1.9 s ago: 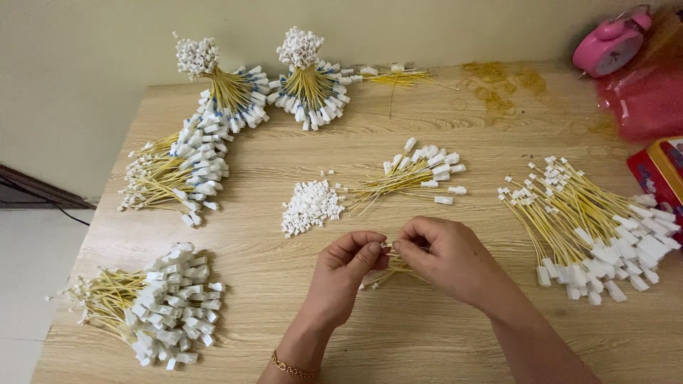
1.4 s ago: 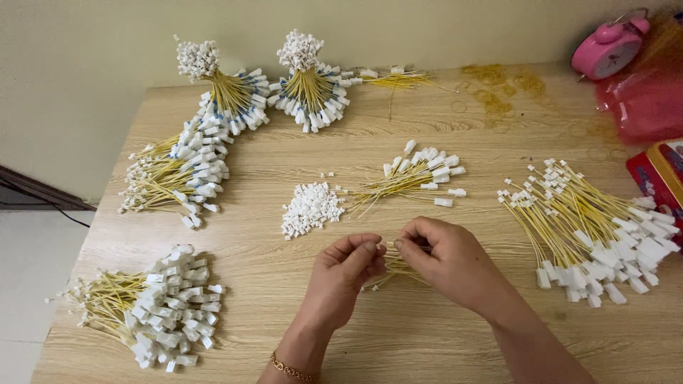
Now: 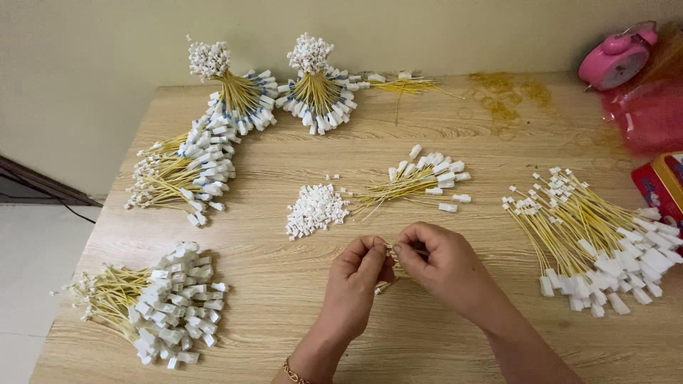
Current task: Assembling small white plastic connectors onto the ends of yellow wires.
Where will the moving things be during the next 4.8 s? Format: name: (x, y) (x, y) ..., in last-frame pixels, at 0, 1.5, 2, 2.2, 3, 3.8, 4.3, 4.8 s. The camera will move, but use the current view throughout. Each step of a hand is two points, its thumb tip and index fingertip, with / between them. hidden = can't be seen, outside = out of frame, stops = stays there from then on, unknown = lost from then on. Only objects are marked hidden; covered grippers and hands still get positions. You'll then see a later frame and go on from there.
yellow wire with white plug: (416, 201) (416, 201) (412, 200) (415, 221) (420, 222) (399, 250) (415, 239) (423, 232)
left hand: (380, 245)/(388, 252) (369, 252)/(373, 246) (382, 241)/(377, 221) (412, 230)/(404, 200) (367, 241)/(373, 245) (372, 252)/(380, 249) (347, 199)/(345, 191) (336, 192)/(334, 194)
right hand: (399, 249)/(401, 252) (411, 231)/(413, 232) (437, 213)/(443, 201) (426, 228)/(428, 211) (473, 214)/(479, 198) (391, 249)/(391, 248) (403, 242)/(406, 243) (408, 236)/(410, 242)

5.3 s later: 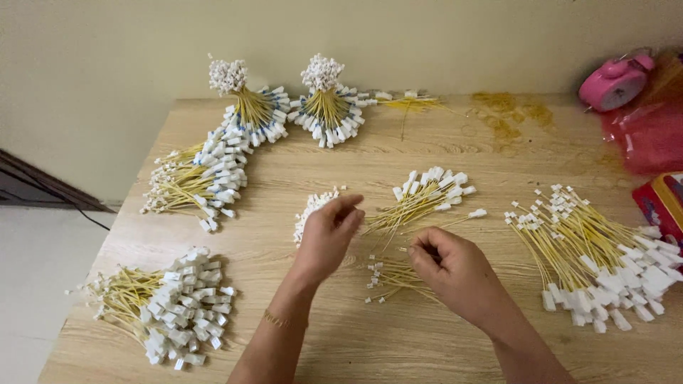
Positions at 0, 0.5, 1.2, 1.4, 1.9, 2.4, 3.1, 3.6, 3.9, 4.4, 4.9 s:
yellow wire with white plug: (427, 254) (423, 260) (425, 265) (425, 263) (426, 264) (418, 265) hidden hidden hidden hidden hidden
yellow wire with white plug: (448, 223) (448, 223) (448, 223) (448, 223) (448, 223) (448, 223) (453, 219) (435, 249) (425, 253) (410, 259) (408, 258)
left hand: (358, 214)/(359, 207) (373, 251)/(384, 249) (375, 253)/(387, 256) (376, 254)/(387, 257) (378, 255)/(388, 258) (386, 258)/(392, 259) (392, 216)/(400, 209) (421, 256)/(422, 252) (372, 264)/(374, 265) (378, 257)/(389, 256) (381, 256)/(388, 258)
right hand: (413, 255)/(415, 257) (408, 263)/(411, 262) (406, 267)/(411, 264) (407, 265)/(411, 263) (405, 265)/(411, 263) (404, 259)/(409, 259) (490, 233)/(495, 223) (460, 258)/(460, 231) (456, 263)/(461, 234) (405, 259)/(409, 256) (403, 259)/(405, 257)

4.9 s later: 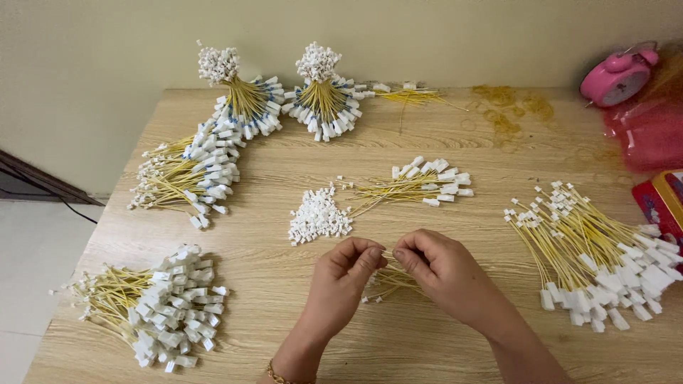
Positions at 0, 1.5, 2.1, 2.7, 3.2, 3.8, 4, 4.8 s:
yellow wire with white plug: (403, 255) (418, 260) (422, 262) hidden hidden hidden hidden hidden
yellow wire with white plug: hidden (397, 198) (397, 198) (397, 198) (396, 195) (409, 243) (423, 236) (398, 249)
left hand: (376, 252)/(383, 254) (376, 254)/(383, 247) (381, 256)/(388, 251) (364, 249)/(366, 241) (376, 243)/(375, 230) (394, 243)/(396, 245) (369, 244)/(372, 245) (377, 251)/(381, 249)
right hand: (399, 255)/(400, 253) (402, 258)/(405, 261) (402, 260)/(406, 261) (436, 207)/(439, 205) (426, 203)/(433, 195) (445, 247)/(445, 227) (465, 237)/(472, 214) (391, 250)/(391, 248)

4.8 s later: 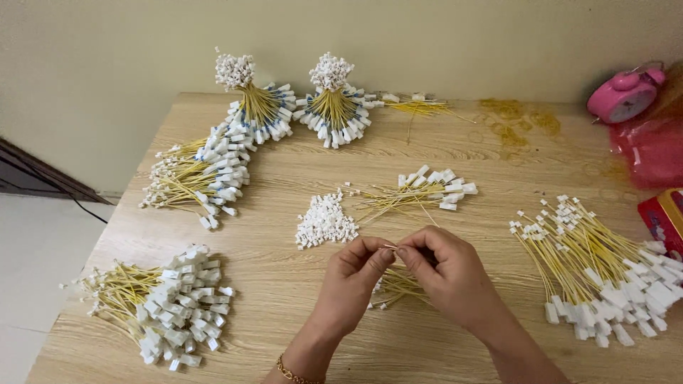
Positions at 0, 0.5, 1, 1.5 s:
yellow wire with white plug: (411, 251) (418, 260) stops

